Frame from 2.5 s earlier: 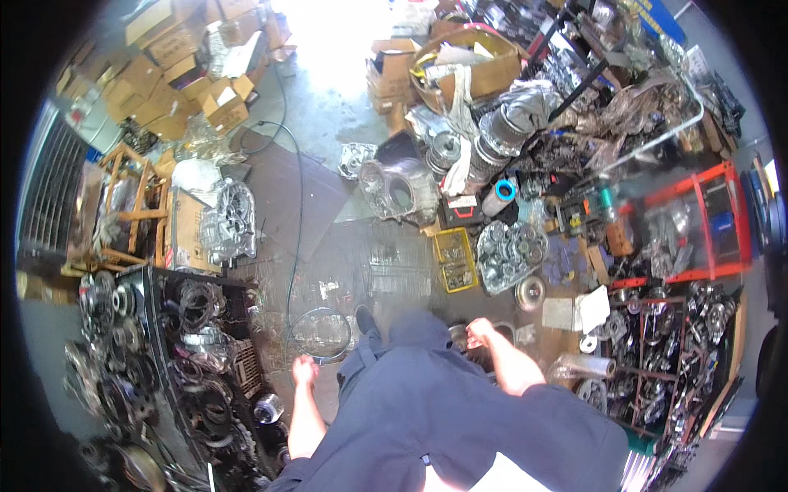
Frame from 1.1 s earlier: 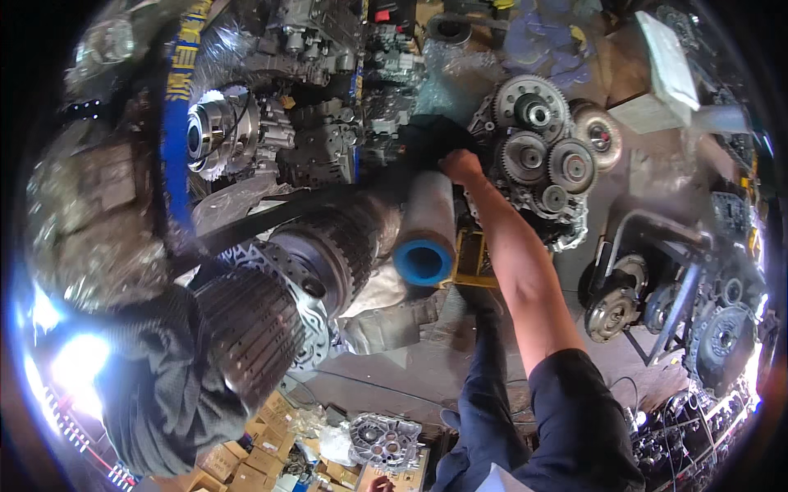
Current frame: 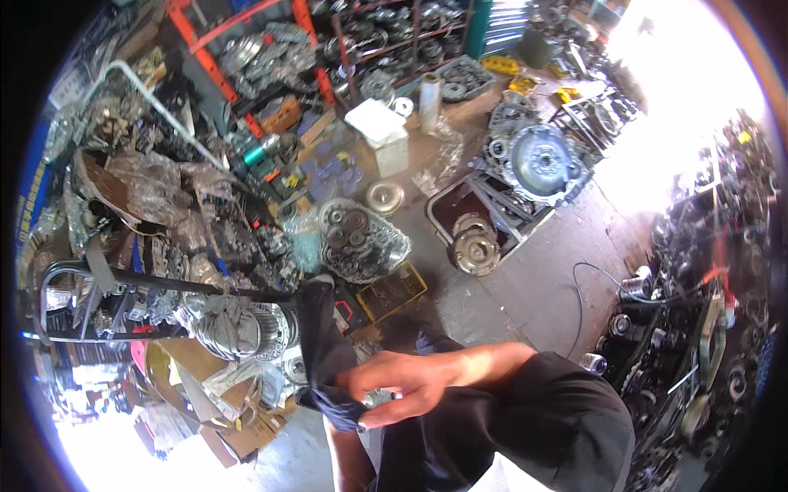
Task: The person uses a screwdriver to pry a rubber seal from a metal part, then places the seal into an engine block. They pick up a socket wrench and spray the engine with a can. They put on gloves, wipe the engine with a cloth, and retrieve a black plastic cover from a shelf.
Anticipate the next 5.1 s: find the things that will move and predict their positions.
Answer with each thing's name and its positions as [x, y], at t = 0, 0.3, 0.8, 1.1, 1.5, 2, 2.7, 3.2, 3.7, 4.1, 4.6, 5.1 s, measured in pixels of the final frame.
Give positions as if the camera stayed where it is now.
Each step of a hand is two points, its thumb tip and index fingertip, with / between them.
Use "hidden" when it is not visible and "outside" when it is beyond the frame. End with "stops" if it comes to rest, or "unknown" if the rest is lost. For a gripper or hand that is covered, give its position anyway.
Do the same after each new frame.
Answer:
black cloth with white trim: [327, 357] [414, 382] [462, 268] [572, 345] [563, 350] [556, 337] [562, 357] [564, 376] [556, 348] [546, 335] [513, 351] [533, 362]
left hand: [348, 376]/[340, 363] [297, 330]/[317, 310] [475, 351]/[478, 342] [525, 362]/[526, 346] [523, 344]/[526, 335] [527, 347]/[533, 325] [558, 358]/[547, 335] [548, 337]/[546, 336] [551, 348]/[553, 337] [549, 327]/[533, 314] [546, 320]/[534, 312] [561, 328]/[550, 328]
right hand: [370, 426]/[374, 412] [545, 451]/[535, 434] [572, 325]/[565, 314] [582, 351]/[581, 327] [579, 368]/[571, 341] [597, 356]/[587, 339] [576, 346]/[567, 343] [570, 348]/[569, 350] [565, 420]/[557, 395] [616, 303]/[590, 284] [546, 364]/[558, 333] [527, 325]/[530, 311]

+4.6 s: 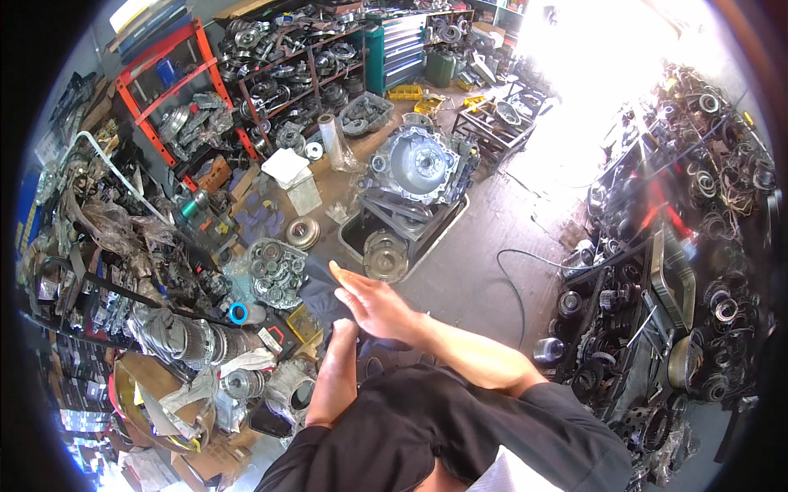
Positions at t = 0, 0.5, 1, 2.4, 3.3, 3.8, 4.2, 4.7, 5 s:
black cloth with white trim: [325, 299] [350, 309] [331, 311] [365, 342] [385, 307] [410, 301] [410, 303] [403, 271] [450, 285]
left hand: [348, 266]/[340, 263] [370, 273]/[360, 275] [355, 287]/[340, 277] [412, 317]/[405, 299] [409, 277]/[404, 259] [438, 279]/[428, 270] [433, 277]/[429, 276] [414, 243]/[403, 246] [464, 284]/[448, 267]
right hand: [340, 299]/[335, 265] [349, 282]/[349, 269] [360, 330]/[348, 321] [378, 374]/[355, 292] [524, 226]/[464, 187] [399, 142]/[399, 146] [377, 178]/[387, 175] [410, 325]/[411, 276] [477, 290]/[472, 279]

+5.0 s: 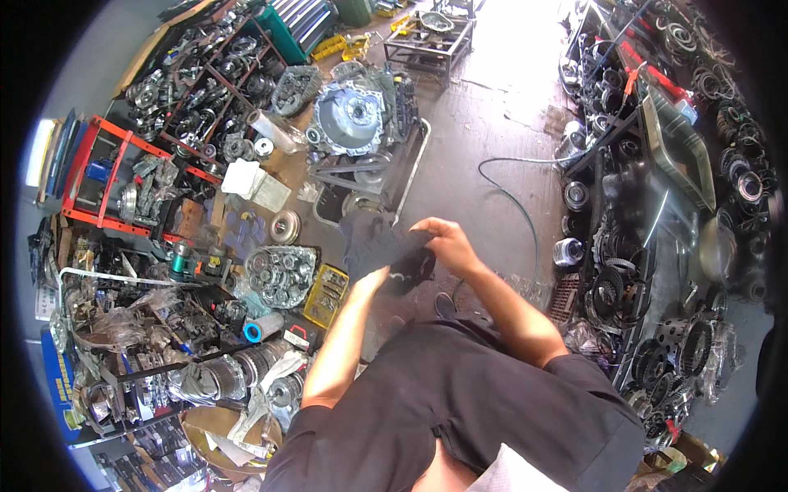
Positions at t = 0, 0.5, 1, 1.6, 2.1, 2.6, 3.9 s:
black cloth with white trim: [390, 252] [455, 208] [458, 134] [447, 77] [469, 64] [484, 65] [425, 112]
left hand: [406, 245]/[384, 232] [434, 195]/[431, 162] [422, 104]/[420, 100] [402, 60]/[404, 57] [436, 57]/[436, 57] [473, 105]/[476, 104] [403, 124]/[407, 130]
right hand: [424, 245]/[413, 236] [455, 184]/[441, 192] [512, 138]/[512, 132] [490, 93]/[472, 97] [506, 67]/[501, 69] [461, 27]/[435, 29] [387, 93]/[388, 93]

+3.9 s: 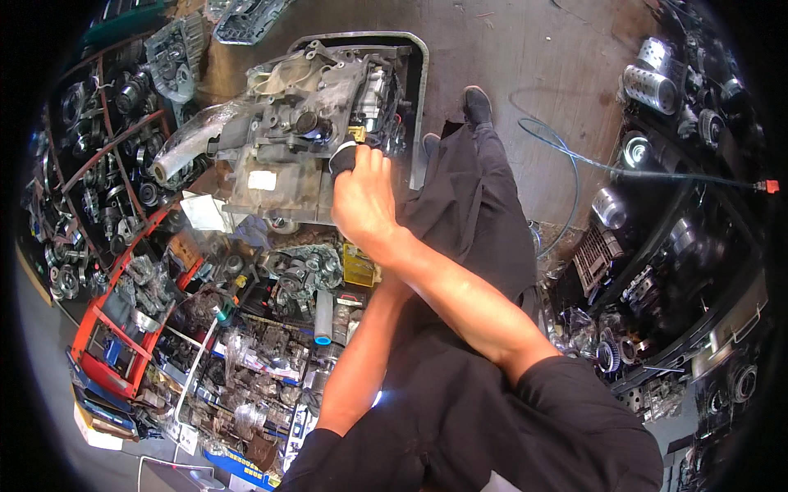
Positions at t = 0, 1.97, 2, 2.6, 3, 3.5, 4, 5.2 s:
black cloth with white trim: [446, 203] [448, 149] [448, 148] [452, 115] [460, 84] [449, 100] [422, 74] [435, 81]
left hand: [409, 244]/[418, 241] [446, 162]/[450, 152] [447, 162]/[450, 152] [451, 143]/[452, 133] [469, 125]/[466, 113] [451, 105]/[457, 93] [427, 75]/[426, 67] [443, 120]/[432, 107]
right hand: [349, 185]/[349, 174] [341, 156]/[346, 147] [342, 152]/[347, 143] [346, 108]/[355, 102] [369, 83]/[373, 86] [410, 85]/[395, 75] [384, 56]/[367, 48] [402, 104]/[394, 86]

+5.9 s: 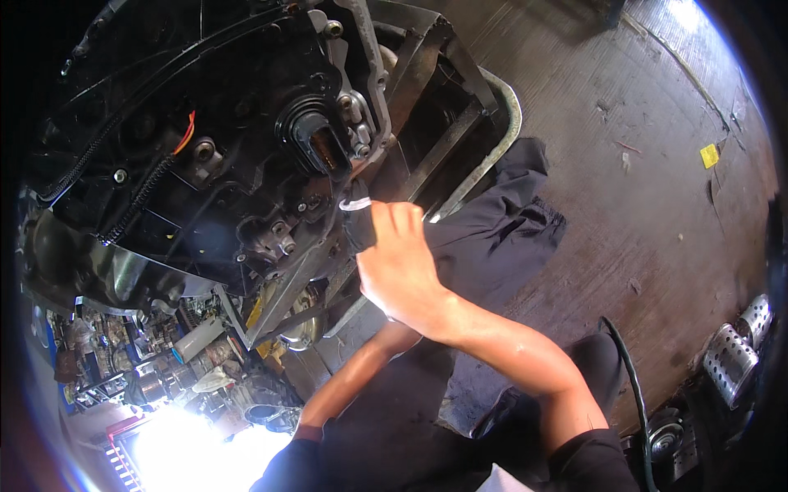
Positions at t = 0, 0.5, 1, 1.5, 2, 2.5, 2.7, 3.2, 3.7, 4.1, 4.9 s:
black cloth with white trim: [480, 246] [471, 241] [464, 258] [466, 260] [455, 270] [461, 286] [483, 314] [472, 310] [447, 295] [432, 296] [398, 315]
left hand: [439, 306]/[441, 283] [429, 294]/[432, 274] [438, 320]/[441, 297] [440, 311]/[440, 284] [439, 328]/[441, 300] [374, 294]/[366, 250] [342, 229]/[357, 201] [364, 222]/[377, 217] [411, 326]/[396, 274] [411, 292]/[409, 277] [401, 290]/[400, 280]
right hand: [368, 260]/[361, 234] [361, 228]/[365, 219] [350, 280]/[358, 273] [363, 263]/[349, 235] [343, 296]/[332, 274] [504, 225]/[472, 219] [534, 306]/[482, 268] [492, 356]/[468, 317] [458, 332]/[450, 312] [443, 315]/[443, 294] [382, 302]/[375, 289]

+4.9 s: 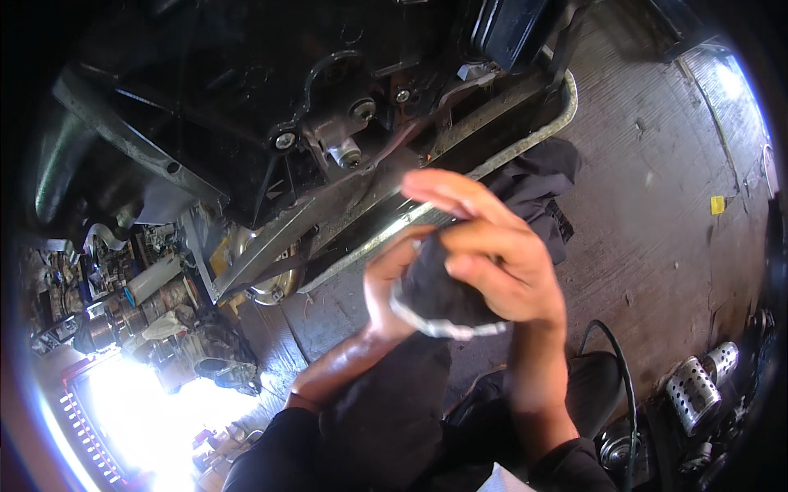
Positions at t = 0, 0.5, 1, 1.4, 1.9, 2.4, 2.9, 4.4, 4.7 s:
black cloth with white trim: [443, 285] [459, 192] [410, 209] [380, 199] [328, 240] [284, 271] [211, 288] [634, 223] [618, 215]
left hand: [440, 254]/[438, 241] [468, 253]/[467, 215] [445, 283]/[445, 231] [437, 269]/[461, 231] [402, 321]/[402, 261] [345, 358]/[342, 317] [241, 403]/[218, 305] [629, 304]/[631, 245] [628, 292]/[636, 244]
right hand: [448, 267]/[435, 248] [488, 123]/[480, 123] [427, 166]/[427, 163] [395, 165]/[407, 154] [333, 199]/[343, 195] [285, 204]/[279, 220] [225, 190]/[189, 188] [586, 37]/[559, 2] [576, 21]/outside

